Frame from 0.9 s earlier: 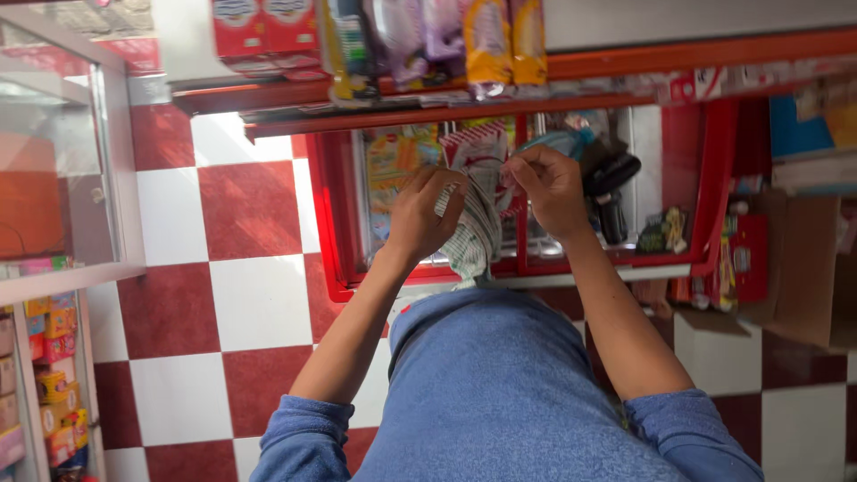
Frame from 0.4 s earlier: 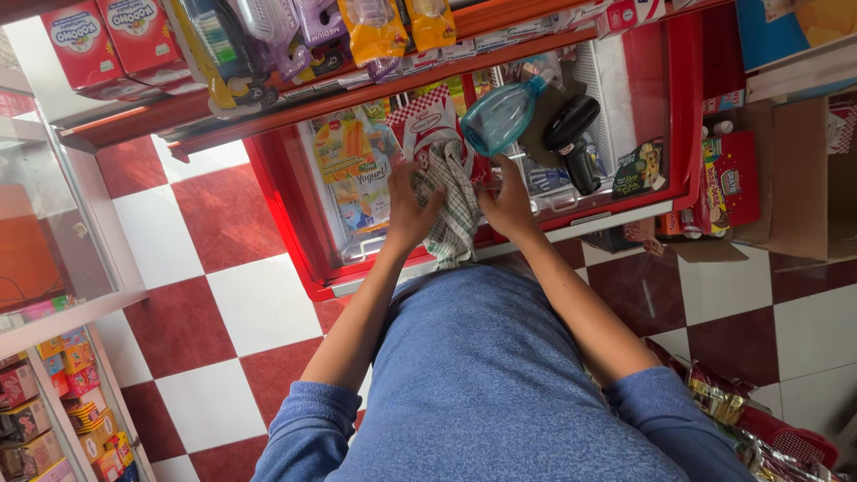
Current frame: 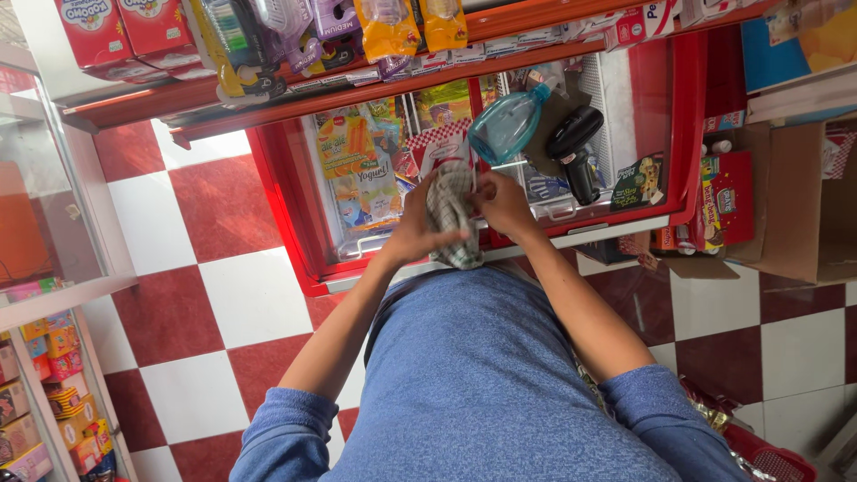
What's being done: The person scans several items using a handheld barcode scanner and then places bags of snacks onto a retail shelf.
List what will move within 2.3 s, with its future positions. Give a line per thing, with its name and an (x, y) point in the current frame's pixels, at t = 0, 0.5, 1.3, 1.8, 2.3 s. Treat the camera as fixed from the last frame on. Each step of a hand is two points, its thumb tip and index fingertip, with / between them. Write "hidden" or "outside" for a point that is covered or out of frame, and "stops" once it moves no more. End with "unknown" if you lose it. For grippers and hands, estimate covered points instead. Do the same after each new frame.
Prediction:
red and white Batik snack bag: (449, 161) (418, 181) (395, 202) (415, 161) outside
green checked cloth: (454, 214) (389, 189) (434, 259) (332, 201) (133, 146)
left hand: (464, 231)/(431, 170) (377, 188)/(375, 171) (367, 189)/(402, 176) (311, 194)/(322, 170) (222, 150)/outside
right hand: (469, 195)/(475, 182) (437, 218)/(453, 216) (411, 221)/(404, 185) (454, 187)/(458, 169) outside

